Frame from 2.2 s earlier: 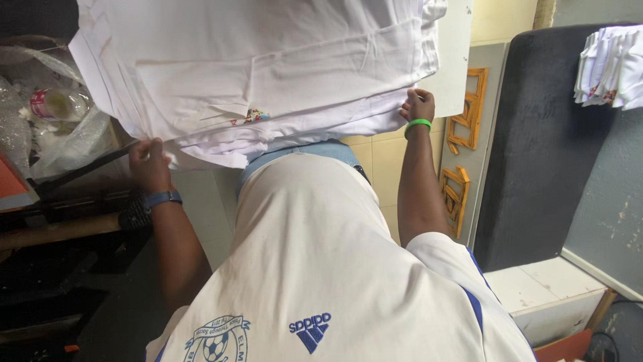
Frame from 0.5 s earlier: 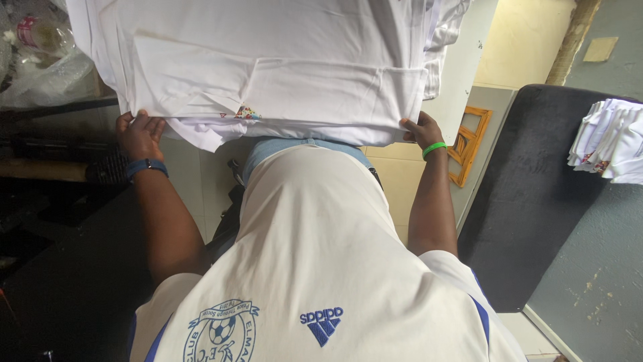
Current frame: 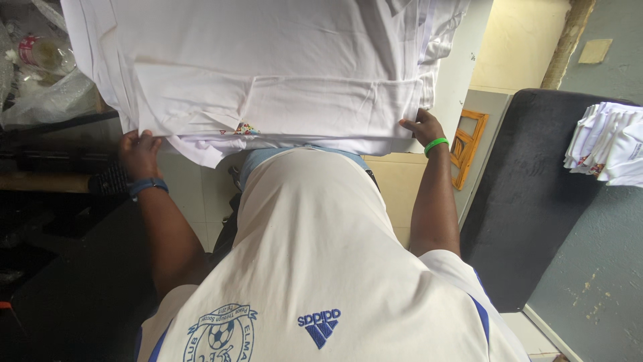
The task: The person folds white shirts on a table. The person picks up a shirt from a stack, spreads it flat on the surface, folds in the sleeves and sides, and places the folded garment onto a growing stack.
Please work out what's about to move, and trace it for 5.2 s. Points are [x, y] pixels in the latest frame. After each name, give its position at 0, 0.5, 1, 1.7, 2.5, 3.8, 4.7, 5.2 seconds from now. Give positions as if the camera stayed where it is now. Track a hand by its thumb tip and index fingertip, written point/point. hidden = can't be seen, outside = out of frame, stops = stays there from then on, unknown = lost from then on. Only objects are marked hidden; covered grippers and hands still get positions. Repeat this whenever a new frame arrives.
white polo shirt with tags: [273, 68] [271, 68] [274, 62] [271, 56] [271, 60] [267, 80] stops
left hand: [148, 130]/[142, 129] [116, 116]/[107, 110] outside outside outside [151, 64]/[144, 61] [143, 46]/[133, 37] [133, 30]/[128, 25]
right hand: [400, 121]/[408, 116] [421, 80]/[426, 76] outside outside outside/[448, 1] [357, 68]/[362, 55] [230, 53]/[237, 46] [228, 41]/[235, 36]

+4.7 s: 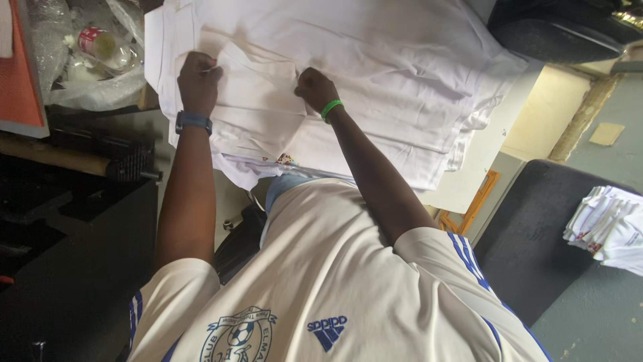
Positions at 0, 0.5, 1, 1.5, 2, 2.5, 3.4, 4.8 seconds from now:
white polo shirt with tags: [316, 116] [321, 117] [321, 121] [331, 120] [326, 121] [329, 123] [335, 125] [288, 128]
left hand: [220, 74]/[215, 65] [216, 59]/[214, 54] [314, 119]/[316, 109] [333, 156]/[336, 148] [324, 161]/[325, 155] [332, 164]/[334, 157] [328, 164]/[330, 160] [308, 167]/[307, 162]
right hand: [295, 92]/[302, 87] [296, 82]/[303, 78] [435, 144]/[442, 144] [439, 156]/[451, 162] [430, 175]/[434, 183] [430, 181]/[428, 182] [454, 161]/[442, 158] [306, 136]/[308, 118]

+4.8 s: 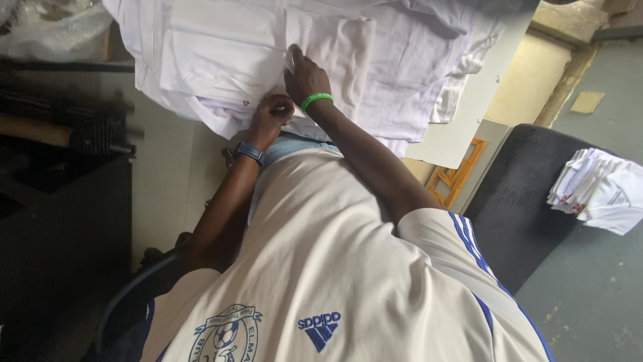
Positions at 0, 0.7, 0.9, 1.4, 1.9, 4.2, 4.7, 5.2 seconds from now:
white polo shirt with tags: [269, 62] [271, 63] [270, 62] [266, 56] [268, 53] [197, 22] [195, 22] outside
left hand: [292, 108]/[292, 104] [295, 109]/[286, 85] [297, 110]/[279, 82] [285, 99]/[282, 89] [305, 121]/[299, 115] [158, 66]/[163, 71] [160, 62]/[157, 57] [137, 10]/outside
right hand: [290, 73]/[291, 52] [300, 46]/[295, 35] [308, 24]/[308, 7] outside [366, 34]/[375, 17] unknown

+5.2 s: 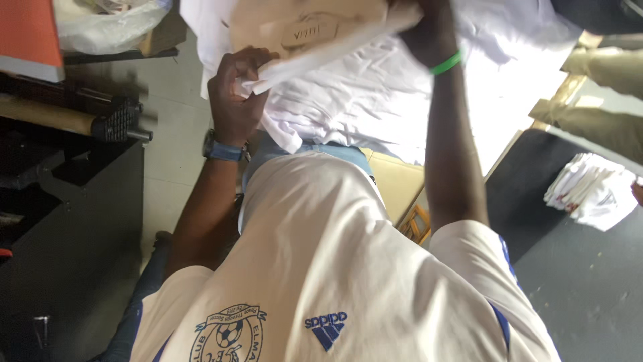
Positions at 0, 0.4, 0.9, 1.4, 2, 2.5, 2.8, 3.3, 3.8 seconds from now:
white polo shirt with tags: [316, 28] [305, 62] [299, 57] [301, 60] [308, 68] [393, 99] [456, 121] [514, 134] [607, 150]
left hand: [268, 77]/[257, 68] [256, 114]/[268, 102] [263, 84]/[261, 79] [270, 87]/[268, 80] [286, 88]/[287, 78] [366, 111]/[364, 89] [433, 128]/[429, 103] [506, 133]/[501, 115] [616, 149]/[606, 137]

